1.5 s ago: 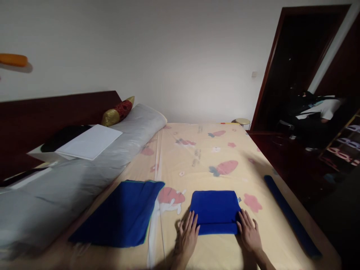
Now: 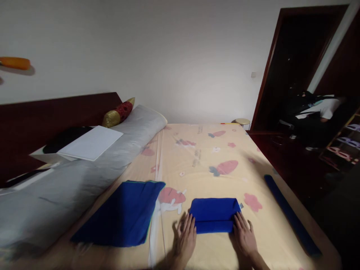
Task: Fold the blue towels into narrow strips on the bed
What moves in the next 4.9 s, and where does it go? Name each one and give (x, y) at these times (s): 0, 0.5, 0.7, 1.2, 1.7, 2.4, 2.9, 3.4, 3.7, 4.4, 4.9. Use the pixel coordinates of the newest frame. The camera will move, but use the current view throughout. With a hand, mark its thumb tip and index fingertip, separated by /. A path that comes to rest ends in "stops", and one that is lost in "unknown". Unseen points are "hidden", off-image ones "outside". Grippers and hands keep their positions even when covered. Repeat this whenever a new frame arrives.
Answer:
left hand: (195, 228)/(198, 216) (196, 223)/(196, 211) (201, 233)/(206, 221) (201, 228)/(206, 217) (212, 227)/(215, 217) (209, 223)/(208, 212) (193, 234)/(198, 221) (192, 227)/(197, 218) (211, 227)/(213, 212) (207, 220)/(209, 204) (191, 225)/(195, 209)
right hand: (231, 227)/(231, 215) (237, 222)/(237, 211) (234, 232)/(229, 219) (232, 226)/(226, 218) (220, 229)/(215, 218) (223, 221)/(223, 211) (240, 232)/(234, 219) (236, 223)/(232, 216) (220, 226)/(216, 212) (220, 220)/(217, 205) (235, 222)/(232, 209)

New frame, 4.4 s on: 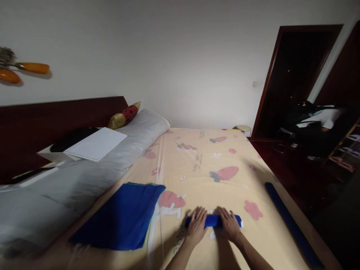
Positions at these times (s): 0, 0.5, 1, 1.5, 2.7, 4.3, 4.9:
royal blue towel with white tag: (213, 221) (213, 222) (215, 221) (225, 245) (278, 211) (281, 212) (281, 212)
left hand: (206, 227)/(209, 211) (190, 233)/(195, 216) (192, 229)/(196, 219) unknown
right hand: (220, 228)/(217, 212) (236, 231)/(232, 217) (237, 219)/(231, 214) (225, 246)/(227, 239) (300, 233)/(289, 223) unknown

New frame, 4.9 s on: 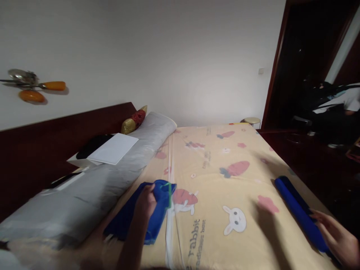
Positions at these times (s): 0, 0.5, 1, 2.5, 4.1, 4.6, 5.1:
blue towel with green trim: hidden (244, 238) (240, 249) (244, 252) (233, 248) (235, 245) (236, 241)
right hand: (309, 219)/(302, 212) (236, 238)/(232, 216) (239, 239)/(239, 238) (289, 251)/(285, 240) unknown

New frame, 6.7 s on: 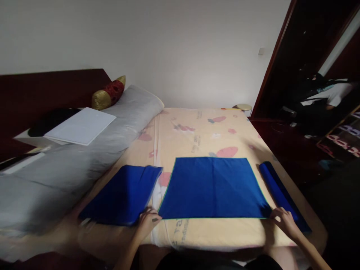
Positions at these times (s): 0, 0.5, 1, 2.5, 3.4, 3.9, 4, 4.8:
blue towel with green trim: (214, 187) (214, 194) (214, 197) stops
left hand: (160, 219)/(162, 221) (159, 230)/(160, 234) (157, 235)/(159, 238) (152, 227)/(154, 232) (214, 210)/(216, 199) (215, 211)/(216, 198) (215, 210)/(216, 198) (192, 214)/(192, 201)
right hand: (273, 219)/(271, 219) (279, 230)/(276, 231) (280, 233)/(279, 237) unknown

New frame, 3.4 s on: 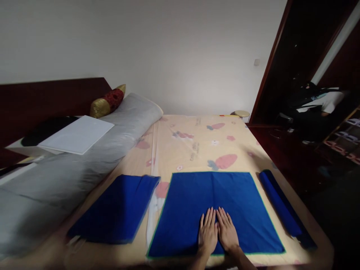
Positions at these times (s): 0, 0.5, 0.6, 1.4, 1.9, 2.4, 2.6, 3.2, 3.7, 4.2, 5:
left hand: (214, 224)/(216, 211) (215, 224)/(216, 210) (215, 224)/(215, 210) (191, 228)/(191, 214) (168, 237)/(166, 222) (166, 237)/(166, 222) (167, 237)/(165, 222) (179, 224)/(179, 211) (211, 214)/(213, 203) (211, 214)/(212, 202) (182, 212)/(181, 200)
right hand: (219, 224)/(216, 211) (224, 224)/(225, 210) (234, 224)/(235, 210) (255, 227)/(256, 212) (242, 222)/(243, 208) (209, 225)/(208, 211) (225, 223)/(225, 209) (245, 221)/(247, 207) (213, 214)/(212, 202) (216, 213)/(216, 201) (239, 210)/(243, 198)

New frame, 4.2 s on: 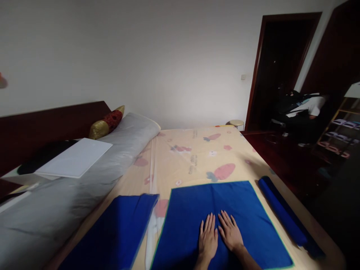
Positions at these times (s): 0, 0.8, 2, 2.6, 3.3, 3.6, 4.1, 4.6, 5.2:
left hand: (215, 230)/(215, 217) (184, 231)/(182, 218) (198, 217)/(197, 206) (212, 201)/(213, 191) (190, 194)/(188, 186) unknown
right hand: (219, 228)/(218, 215) (243, 222)/(246, 209) (230, 211)/(228, 201) (213, 203)/(211, 193) (237, 191)/(237, 183) (243, 192)/(244, 183) (213, 194)/(211, 186) (217, 193)/(216, 185) (242, 188)/(244, 182)

